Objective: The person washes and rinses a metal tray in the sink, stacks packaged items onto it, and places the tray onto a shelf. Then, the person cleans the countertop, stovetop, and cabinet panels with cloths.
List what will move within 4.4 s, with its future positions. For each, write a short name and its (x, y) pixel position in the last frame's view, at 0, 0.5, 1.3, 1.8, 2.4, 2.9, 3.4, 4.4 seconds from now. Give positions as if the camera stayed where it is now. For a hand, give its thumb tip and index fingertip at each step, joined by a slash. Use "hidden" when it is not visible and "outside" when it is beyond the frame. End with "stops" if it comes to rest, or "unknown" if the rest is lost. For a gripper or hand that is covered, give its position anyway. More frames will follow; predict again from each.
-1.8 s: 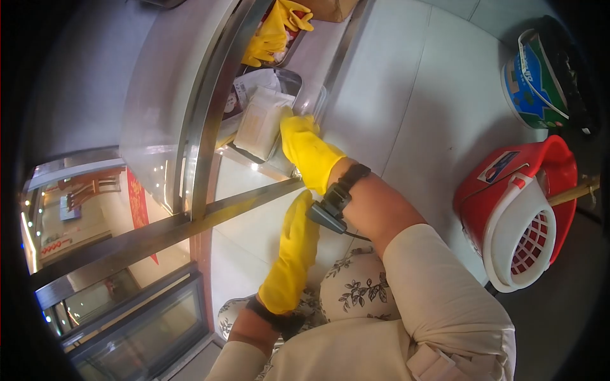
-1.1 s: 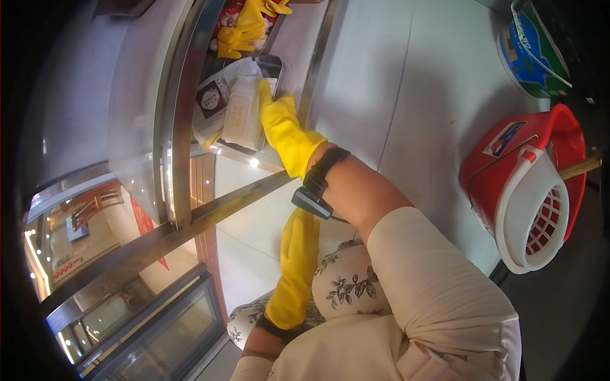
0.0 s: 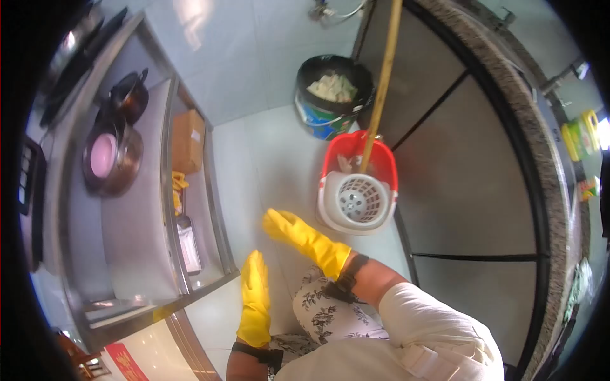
green cloth: (578, 286) (578, 286) (578, 286) (578, 286) (578, 286) (578, 286) (571, 289) (601, 201)
left hand: (248, 260)/(254, 253) (343, 298)/(338, 283) (569, 117)/(557, 83) (485, 48)/(481, 45) (477, 37)/(466, 34) (483, 43)/(473, 39) (492, 42)/(481, 36) (604, 186)/(602, 189)
right hand: (269, 212)/(265, 217) (440, 301)/(417, 292) (599, 194)/(589, 192) (584, 188)/(581, 183) (577, 136)/(570, 140) (588, 167)/(586, 166) (575, 291)/(571, 302) unknown

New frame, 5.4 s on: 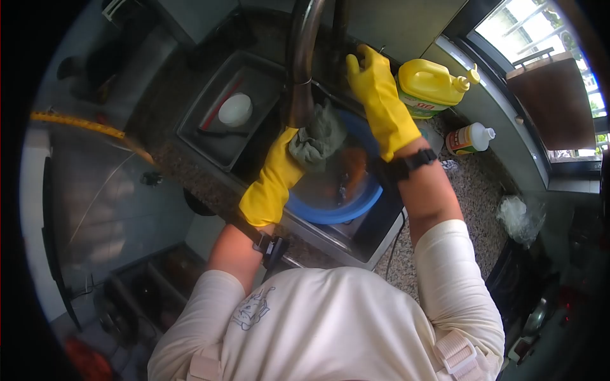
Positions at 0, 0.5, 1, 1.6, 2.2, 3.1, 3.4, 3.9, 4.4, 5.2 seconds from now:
green cloth: (317, 138) (314, 149) (391, 203) (411, 232) (417, 238) (410, 219) (420, 210) (470, 212) (592, 150) (559, 145)
clear plastic bag with white contents: (519, 217) (519, 217) (519, 217) (536, 235) (543, 225) (553, 135) (572, 150) (565, 152) stops
metal faucet lever: (364, 59) (361, 73) stops
left hand: (295, 134)/(308, 120) (297, 133)/(313, 135) (384, 182)/(387, 174) (417, 214)/(414, 205) (425, 226)/(424, 209) (413, 206)/(410, 191) (425, 198)/(421, 184) (476, 199)/(476, 186) (464, 173)/(465, 160) (386, 173)/(385, 151)
right hand: (348, 61)/(359, 55) (357, 139)/(356, 129) (480, 212)/(496, 208) (559, 245)/(557, 242) (602, 207)/(599, 209) (576, 138)/(578, 138) unknown

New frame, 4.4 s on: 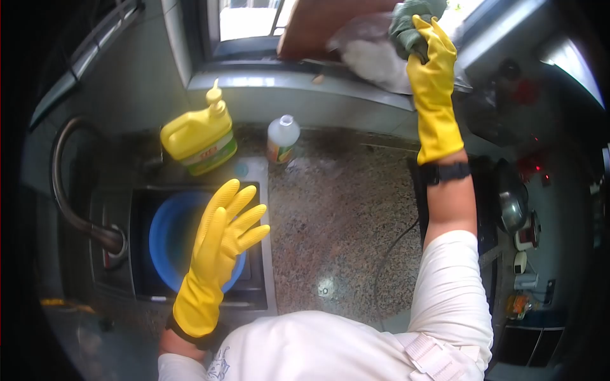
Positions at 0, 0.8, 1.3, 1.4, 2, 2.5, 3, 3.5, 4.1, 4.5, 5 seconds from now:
green cloth: (414, 25) (390, 62) stops
white bottle with orange label: (282, 140) (282, 140) (277, 146) (274, 154) (171, 239) (155, 248) (154, 248) (158, 251) (156, 250) (161, 248) (218, 232)
left hand: (217, 210)/(234, 186) (189, 244)/(186, 223) (230, 236)/(213, 205) (239, 230)/(215, 198) (188, 242)/(167, 220) (152, 243)/(143, 235) (149, 241)/(141, 232) (157, 250)/(147, 238) (159, 249)/(141, 234) (174, 243)/(153, 229) (233, 261)/(211, 229)
right hand: (406, 46)/(412, 27) (299, 121)/(312, 86) (273, 130)/(280, 126) (271, 137)/(277, 133) (151, 237)/(147, 227) (160, 158)/(163, 148) (162, 171)/(167, 147) (166, 163)/(166, 149) (148, 145)/(161, 122) (157, 254)/(156, 216) (209, 255)/(207, 218)

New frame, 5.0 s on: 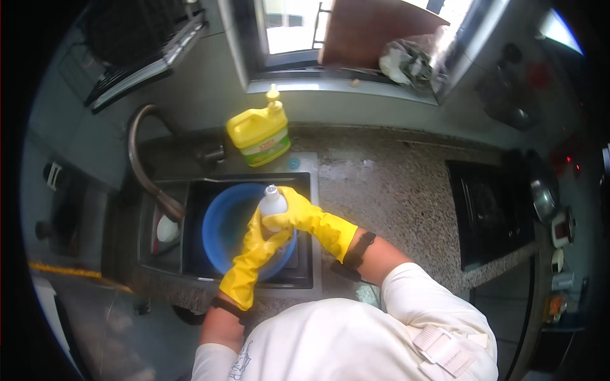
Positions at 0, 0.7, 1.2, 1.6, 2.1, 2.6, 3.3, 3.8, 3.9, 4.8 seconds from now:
white bottle with orange label: (274, 210) (285, 203) (277, 219) (258, 231) (260, 249) (255, 243) (258, 254) (229, 368) outside (261, 380)
left hand: (287, 230)/(269, 203) (274, 238)/(267, 225) (258, 255)/(250, 242) (279, 258)/(261, 232) (279, 260)/(270, 240) (257, 262)/(242, 238) (236, 310)/(223, 299) outside/(252, 377) outside outside
right hand: (267, 224)/(266, 196) (272, 216)/(282, 176) (265, 229)/(269, 188) (254, 250)/(257, 207) (248, 253)/(250, 215) (245, 231)/(245, 216) (248, 250)/(247, 228) (220, 369)/(208, 357) outside/(219, 376) outside/(255, 380)

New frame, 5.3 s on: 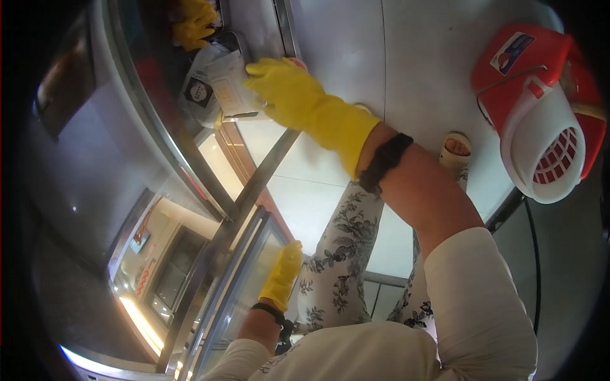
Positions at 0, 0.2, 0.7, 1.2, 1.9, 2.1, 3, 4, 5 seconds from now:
white bottle with orange label: (284, 78) (285, 94) (279, 97) (269, 58) (470, 189) hidden hidden hidden hidden
left hand: (298, 251)/(299, 244) (302, 250)/(302, 243) (302, 248)/(303, 241) (298, 238)/(298, 230) (311, 270)/(301, 245) (368, 335)/(361, 306) unknown
right hand: (258, 101)/(249, 83) (263, 121)/(253, 106) (259, 126)/(249, 112) (231, 89)/(222, 72) (463, 299)/(531, 188) unknown

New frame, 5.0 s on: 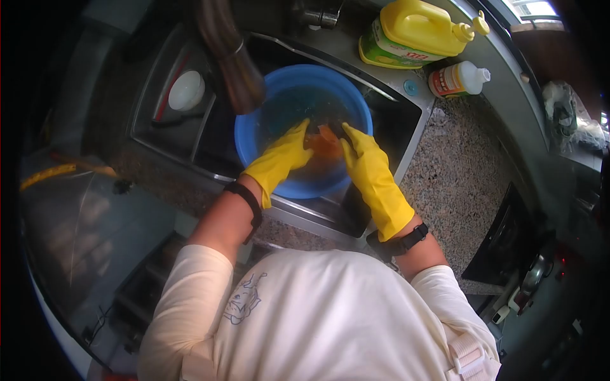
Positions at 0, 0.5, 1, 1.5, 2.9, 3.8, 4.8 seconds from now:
orange cleaning cloth: (325, 146) (314, 150) hidden hidden (299, 124) (283, 147) hidden
teal scouring pad: (303, 103) (303, 103) hidden hidden hidden (286, 131) hidden
left hand: (308, 150)/(304, 124) (303, 155)/(300, 148) (274, 175)/(266, 162) (278, 190)/(264, 172) (282, 119)/(300, 130) (283, 123)/(293, 129) (332, 141)/(340, 136)
right hand: (345, 143)/(346, 126) (305, 115)/(310, 100) (276, 154)/(272, 137) (293, 181)/(290, 168) (291, 124)/(293, 119) (279, 145)/(287, 144) (309, 121)/(304, 113)

